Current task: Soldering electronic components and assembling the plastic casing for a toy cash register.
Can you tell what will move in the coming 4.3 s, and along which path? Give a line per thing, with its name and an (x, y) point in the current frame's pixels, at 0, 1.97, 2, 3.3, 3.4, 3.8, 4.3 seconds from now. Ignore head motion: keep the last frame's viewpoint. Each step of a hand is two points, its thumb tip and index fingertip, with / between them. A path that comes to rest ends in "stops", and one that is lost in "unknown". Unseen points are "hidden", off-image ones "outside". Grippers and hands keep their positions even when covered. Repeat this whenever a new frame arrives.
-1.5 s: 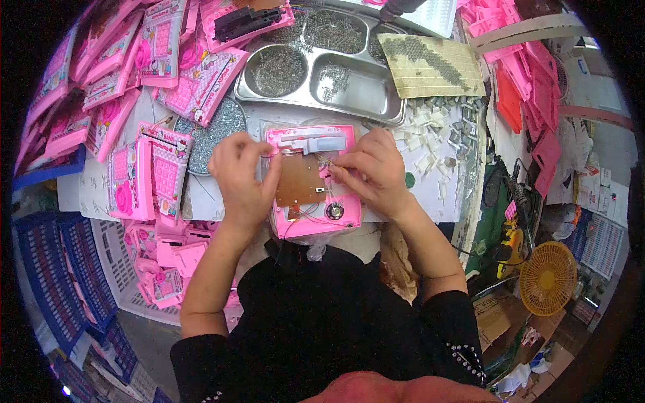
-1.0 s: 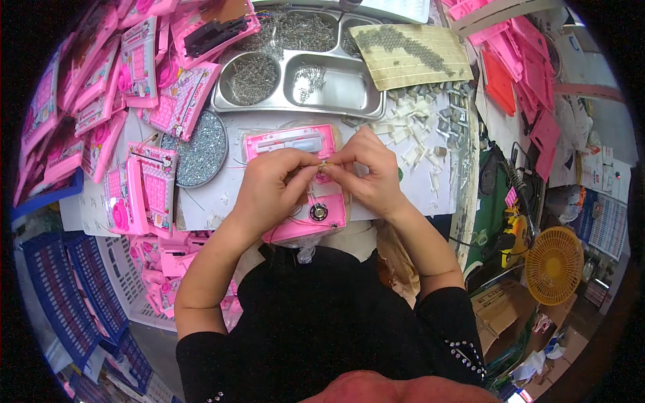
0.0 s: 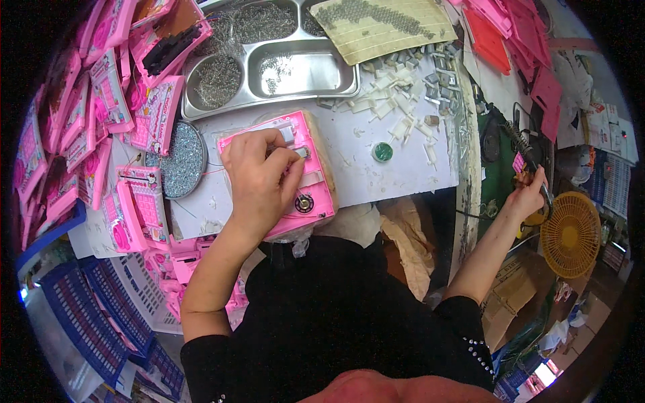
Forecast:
black soldering iron: (537, 175) (373, 192) (373, 192) (370, 181) stops
right hand: (538, 169)/(538, 168) (363, 199)/(372, 185) (364, 198)/(373, 184) (354, 188)/(366, 175) (354, 188)/(365, 175) (354, 188)/(364, 175) (363, 185)/(371, 171)

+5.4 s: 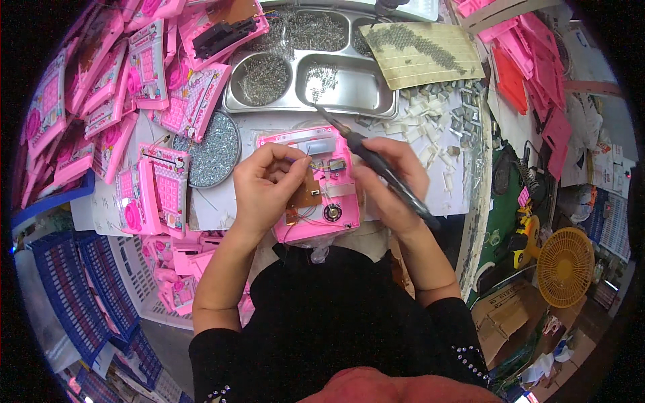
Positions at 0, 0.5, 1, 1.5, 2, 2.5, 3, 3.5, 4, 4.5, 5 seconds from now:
black soldering iron: (375, 163) (343, 153) (343, 157) (383, 153) (387, 166) (357, 162) (344, 159) (382, 198) (376, 197) stops
left hand: (304, 161)/(301, 155) (303, 165)/(304, 160) (304, 166)/(297, 156) (308, 165)/(302, 160) (310, 174)/(310, 167) (305, 178)/(307, 170) (307, 169)/(302, 166) (306, 165)/(297, 166) stops
right hand: (352, 172)/(365, 141) (319, 160)/(322, 127) (319, 162)/(323, 133) (363, 162)/(373, 130) (371, 171)/(378, 145) (334, 178)/(342, 137) (321, 168)/(327, 136) (369, 202)/(377, 187) (362, 201)/(371, 186) (359, 199)/(364, 189) (366, 198)/(371, 186)

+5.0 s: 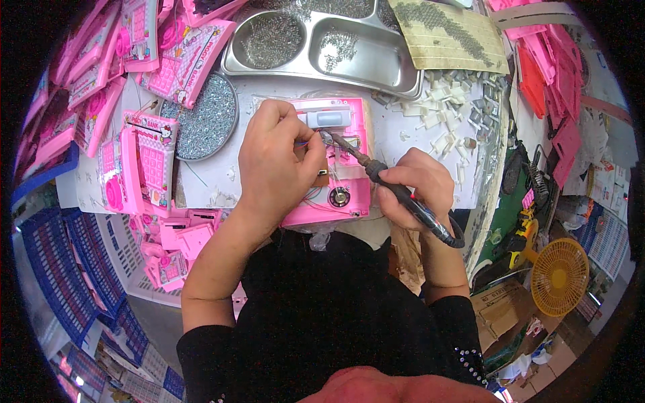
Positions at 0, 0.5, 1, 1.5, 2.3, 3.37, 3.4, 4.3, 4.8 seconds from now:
black soldering iron: (391, 183) (386, 181) (395, 187) (388, 184) (393, 188) (385, 182) (385, 182) (402, 188) (412, 187)
right hand: (379, 184)/(388, 172) (373, 182)/(379, 172) (379, 186)/(388, 177) (373, 183)/(381, 176) (380, 188)/(387, 178) (373, 180)/(377, 172) (373, 180)/(377, 171) (384, 186)/(394, 177) (398, 187)/(409, 173)

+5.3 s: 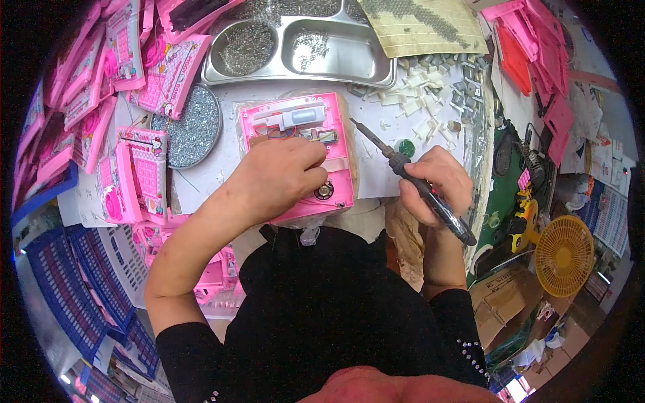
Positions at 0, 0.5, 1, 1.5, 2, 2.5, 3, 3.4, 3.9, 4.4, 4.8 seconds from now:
black soldering iron: (414, 179) (414, 180) (345, 150) (429, 196) (397, 208) (397, 208) (405, 209) (407, 211) (399, 210) (401, 208) (510, 208)
left hand: (308, 184)/(316, 174) (311, 182)/(317, 173) (312, 164)/(310, 156) (314, 179)/(315, 172) (311, 181)/(310, 174) (312, 180)/(314, 173) (313, 180)/(313, 173) (315, 183)/(315, 175) (314, 183)/(314, 177) (315, 183)/(314, 176) (309, 182)/(309, 174)
right hand: (402, 178)/(411, 165) (401, 180)/(412, 162) (333, 157)/(332, 128) (408, 198)/(419, 181) (380, 211)/(384, 199) (378, 210)/(382, 195) (388, 209)/(391, 196) (390, 211)/(395, 199) (381, 212)/(385, 198) (383, 210)/(387, 196) (513, 206)/(519, 201)

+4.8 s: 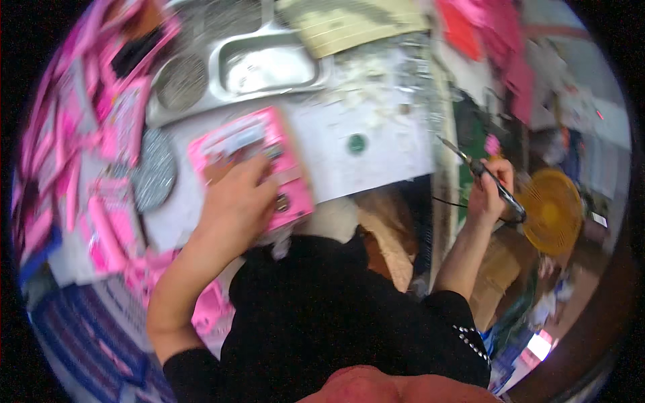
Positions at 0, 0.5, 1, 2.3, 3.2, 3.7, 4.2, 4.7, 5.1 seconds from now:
black soldering iron: (485, 175) (515, 166) (512, 139) stops
left hand: (269, 198)/(267, 190) (265, 199)/(264, 193) (235, 202)/(232, 186) (263, 174)/(263, 149) (264, 172)/(261, 153) (247, 204)/(247, 183) (258, 185)/(262, 155) (272, 198)/(267, 156) (276, 187)/(270, 152)
right hand: (483, 174)/(488, 168) (514, 153)/(518, 155) (329, 208)/(323, 190) (281, 150)/(284, 133) (454, 9)/(457, 9) (470, 1)/(484, 18) (470, 4)/(490, 17) (472, 8)/(485, 18) (505, 19)/(511, 27)

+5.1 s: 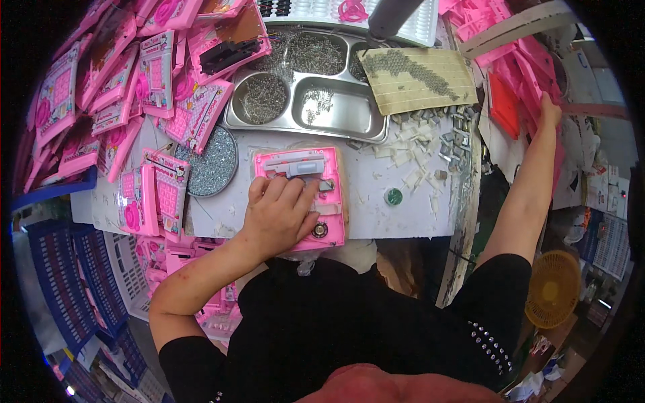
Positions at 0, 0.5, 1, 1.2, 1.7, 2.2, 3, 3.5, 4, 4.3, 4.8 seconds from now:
pink plastic back cover: (534, 91) (490, 174) (251, 130) (286, 161) (300, 200) (293, 199) stops
left hand: (313, 214)/(316, 183) (297, 205)/(303, 186) (231, 161)/(237, 136) (270, 189)/(245, 141) (278, 219)/(253, 174) (274, 223)/(257, 193) (212, 167)/(207, 167) (198, 166)/(192, 166) (258, 179)/(253, 174) (253, 177)/(250, 175) (245, 176)/(251, 178)
right hand: (542, 92)/(547, 100) (494, 170)/(500, 159) (314, 165)/(336, 96) (337, 197)/(354, 147) (334, 223)/(336, 194) (328, 223)/(328, 196) (228, 152)/(228, 149) (219, 149)/(224, 143) (330, 140)/(334, 140) (322, 143)/(327, 141) (322, 149)/(326, 143)

